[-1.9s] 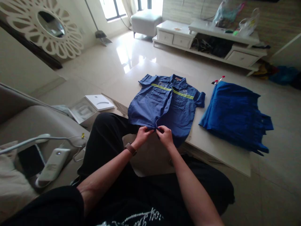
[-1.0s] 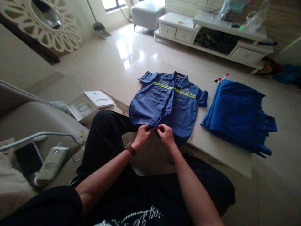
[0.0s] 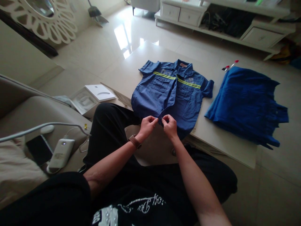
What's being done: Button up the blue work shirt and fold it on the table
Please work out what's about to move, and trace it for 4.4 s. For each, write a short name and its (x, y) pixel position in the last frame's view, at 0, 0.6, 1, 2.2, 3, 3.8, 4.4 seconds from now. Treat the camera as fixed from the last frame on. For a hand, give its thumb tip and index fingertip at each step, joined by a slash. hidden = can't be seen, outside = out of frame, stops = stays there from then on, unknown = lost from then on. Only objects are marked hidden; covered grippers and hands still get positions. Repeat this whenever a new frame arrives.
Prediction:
blue work shirt with yellow stripes: (173, 94) (173, 94) (173, 95) (172, 99) stops
left hand: (160, 118)/(157, 122) (162, 118)/(157, 120) (161, 121)/(158, 123) (165, 120)/(166, 118) (161, 119)/(165, 119) (166, 117)/(163, 117) (166, 120)/(164, 117)
right hand: (163, 119)/(163, 120) (162, 119)/(163, 121) (162, 119)/(163, 122) (170, 120)/(170, 119) (167, 118)/(164, 118) (166, 118)/(166, 120) (166, 118)/(167, 119)

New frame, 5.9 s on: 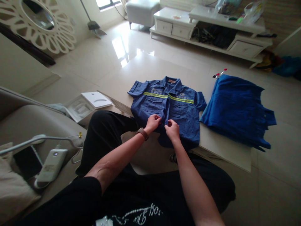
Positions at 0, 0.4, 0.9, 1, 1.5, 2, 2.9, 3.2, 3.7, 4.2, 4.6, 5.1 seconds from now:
blue work shirt with yellow stripes: (167, 110) (167, 111) (166, 111) (166, 111) (166, 112) (166, 113) (165, 113) (165, 113) (165, 113) (165, 114) (164, 115) (164, 119)
left hand: (162, 118)/(160, 120) (162, 122)/(162, 122) (163, 122)/(163, 123) (163, 123)/(163, 123) (164, 122)/(162, 123) (164, 122)/(162, 123) (164, 123)/(161, 123) (164, 124)/(160, 122) (164, 127)/(160, 122) (162, 129)/(160, 126) (163, 129)/(161, 129) (164, 135)/(160, 139)

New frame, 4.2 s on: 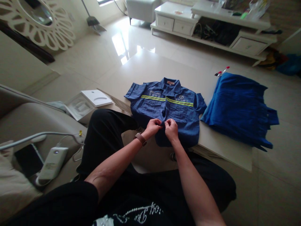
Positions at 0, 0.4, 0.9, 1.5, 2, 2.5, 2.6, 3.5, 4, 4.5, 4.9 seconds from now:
blue work shirt with yellow stripes: (166, 113) (165, 114) (165, 118) stops
left hand: (162, 128)/(161, 125) (163, 128)/(162, 128) (165, 134)/(161, 138) (163, 123)/(164, 122) (163, 120)/(164, 120) (162, 120)/(163, 120) (162, 120)/(164, 121) (165, 122)/(164, 121) (164, 123)/(164, 120) (166, 121)/(162, 120) (165, 120)/(160, 121)

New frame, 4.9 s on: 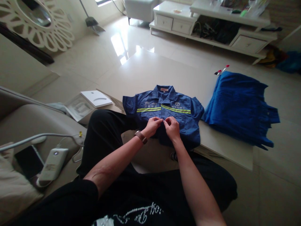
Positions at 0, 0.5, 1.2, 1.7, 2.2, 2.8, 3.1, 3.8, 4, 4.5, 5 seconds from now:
left hand: (165, 119)/(160, 121) (166, 120)/(162, 121) (165, 121)/(162, 122) (164, 122)/(161, 120) (166, 123)/(163, 119) (162, 132)/(167, 130) (162, 130)/(166, 127) (163, 118)/(164, 118) (163, 119)/(165, 118) stops

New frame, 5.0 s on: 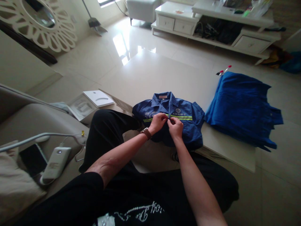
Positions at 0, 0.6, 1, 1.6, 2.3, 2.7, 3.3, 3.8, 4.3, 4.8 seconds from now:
blue work shirt with yellow stripes: (167, 124) (167, 125) (168, 125) (163, 125) (158, 104) (154, 100) (155, 100) (154, 99) (154, 101) (156, 103)
left hand: (166, 119)/(168, 119) (169, 119)/(167, 119) (166, 123)/(166, 119) (153, 117)/(152, 108) (160, 88)/(162, 82) (163, 118)/(166, 113) (165, 120)/(167, 116) (164, 121)/(167, 117) (144, 87)/(143, 85) unknown
right hand: (169, 119)/(168, 120) (169, 119)/(169, 120) (169, 119)/(170, 121) (170, 123)/(170, 119) (170, 98)/(173, 94) (181, 95)/(184, 94) (199, 100)/(200, 100) (173, 100)/(175, 96) (175, 106)/(176, 100) (175, 106)/(176, 100)

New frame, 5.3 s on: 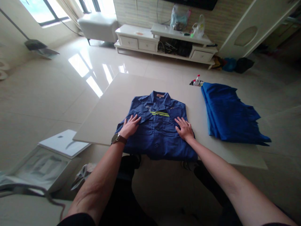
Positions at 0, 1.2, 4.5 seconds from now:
blue work shirt with yellow stripes: (155, 128) (155, 128) (171, 122)
left hand: (138, 125)/(141, 117) (142, 122)/(140, 112) (151, 104)/(148, 102)
right hand: (176, 126)/(175, 119) (177, 125)/(175, 118) (195, 113)/(196, 110)

